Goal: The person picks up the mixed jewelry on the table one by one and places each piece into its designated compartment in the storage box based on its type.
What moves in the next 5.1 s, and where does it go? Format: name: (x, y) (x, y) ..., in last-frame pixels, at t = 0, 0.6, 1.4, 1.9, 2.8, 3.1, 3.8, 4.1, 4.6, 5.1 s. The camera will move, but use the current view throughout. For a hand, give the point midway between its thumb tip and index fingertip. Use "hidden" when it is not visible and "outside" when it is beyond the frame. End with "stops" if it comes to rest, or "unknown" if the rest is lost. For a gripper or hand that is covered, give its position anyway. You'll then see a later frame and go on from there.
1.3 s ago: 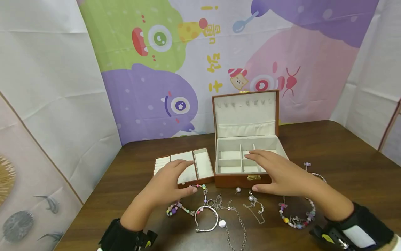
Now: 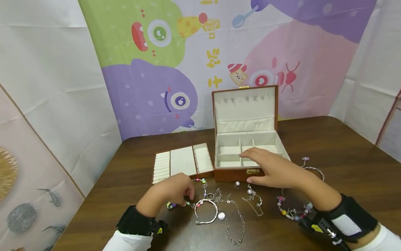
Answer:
colorful beaded necklace: (190, 198) (189, 199) (189, 197) (190, 186) (201, 169) (218, 164) (230, 164) (236, 162) (249, 161) (254, 136)
left hand: (187, 198) (188, 201) (186, 193) (188, 172) (194, 146) (206, 140) (211, 141) (217, 147) (227, 159) (220, 155)
right hand: (239, 165) (239, 165) (239, 167) (239, 166) (237, 164) (236, 158) (238, 159) (249, 144) (247, 133) (239, 111)

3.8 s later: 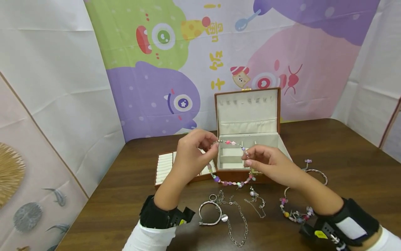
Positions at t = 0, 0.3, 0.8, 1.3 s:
colorful beaded necklace: (233, 165) (239, 163) (252, 162) (257, 137)
left hand: (214, 142) (220, 149) (230, 160) (223, 157)
right hand: (241, 160) (251, 145) (250, 134) (242, 113)

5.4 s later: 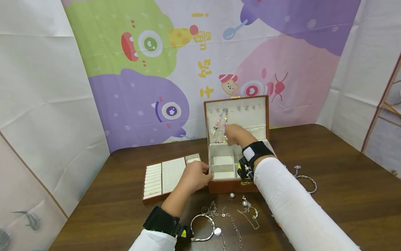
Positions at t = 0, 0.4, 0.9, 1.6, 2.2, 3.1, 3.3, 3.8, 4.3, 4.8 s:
colorful beaded necklace: (221, 128) (222, 128) (228, 127) (231, 123) (229, 118) (226, 122) (225, 121) (225, 122) (225, 122) (222, 121)
left hand: (210, 172) (210, 171) (214, 161) (217, 131) stops
right hand: (227, 141) (230, 140) (238, 135) (237, 126) (236, 116) (231, 123) (232, 124) (234, 129) (235, 132) (237, 131)

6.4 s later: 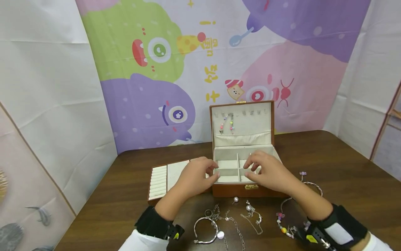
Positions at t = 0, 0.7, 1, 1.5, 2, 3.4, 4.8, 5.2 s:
silver open bangle: (206, 230) (206, 230) (206, 230) (206, 233) (208, 232) (229, 177) (244, 143) (261, 133)
left hand: (215, 170) (211, 197) (205, 212) (200, 216) (203, 213) (215, 167) (231, 139) (248, 128)
right hand: (242, 170) (240, 181) (240, 181) (240, 181) (240, 182) (233, 175) (272, 148) (276, 153)

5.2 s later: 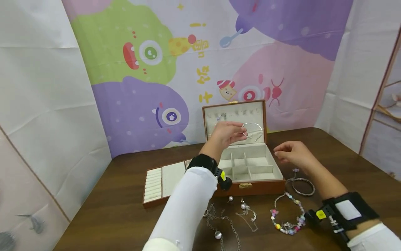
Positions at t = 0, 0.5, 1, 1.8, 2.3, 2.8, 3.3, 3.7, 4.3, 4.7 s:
silver open bangle: (252, 132) (255, 149) (257, 154) (260, 162) (256, 165) stops
left hand: (240, 127) (244, 144) unknown
right hand: (269, 151) (268, 155) (266, 156) (266, 157) (266, 158) (258, 158) (249, 165) (243, 172) (239, 177) (239, 178)

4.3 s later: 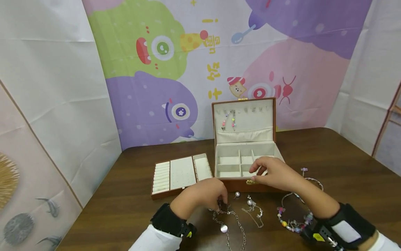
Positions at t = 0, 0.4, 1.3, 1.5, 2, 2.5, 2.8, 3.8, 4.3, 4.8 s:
silver chain necklace with round pendant: (230, 225) (230, 225) (232, 222) (235, 217) (238, 217) (247, 209) (251, 201) hidden (241, 197) (247, 186)
left hand: (220, 202) (215, 197) (223, 180) (227, 178) (230, 180) (236, 181) (245, 191) (228, 167) (227, 167) (234, 179)
right hand: (246, 173) (247, 174) (238, 177) (232, 180) (234, 181) (242, 170) (246, 164) (230, 188) (240, 177) (243, 152)

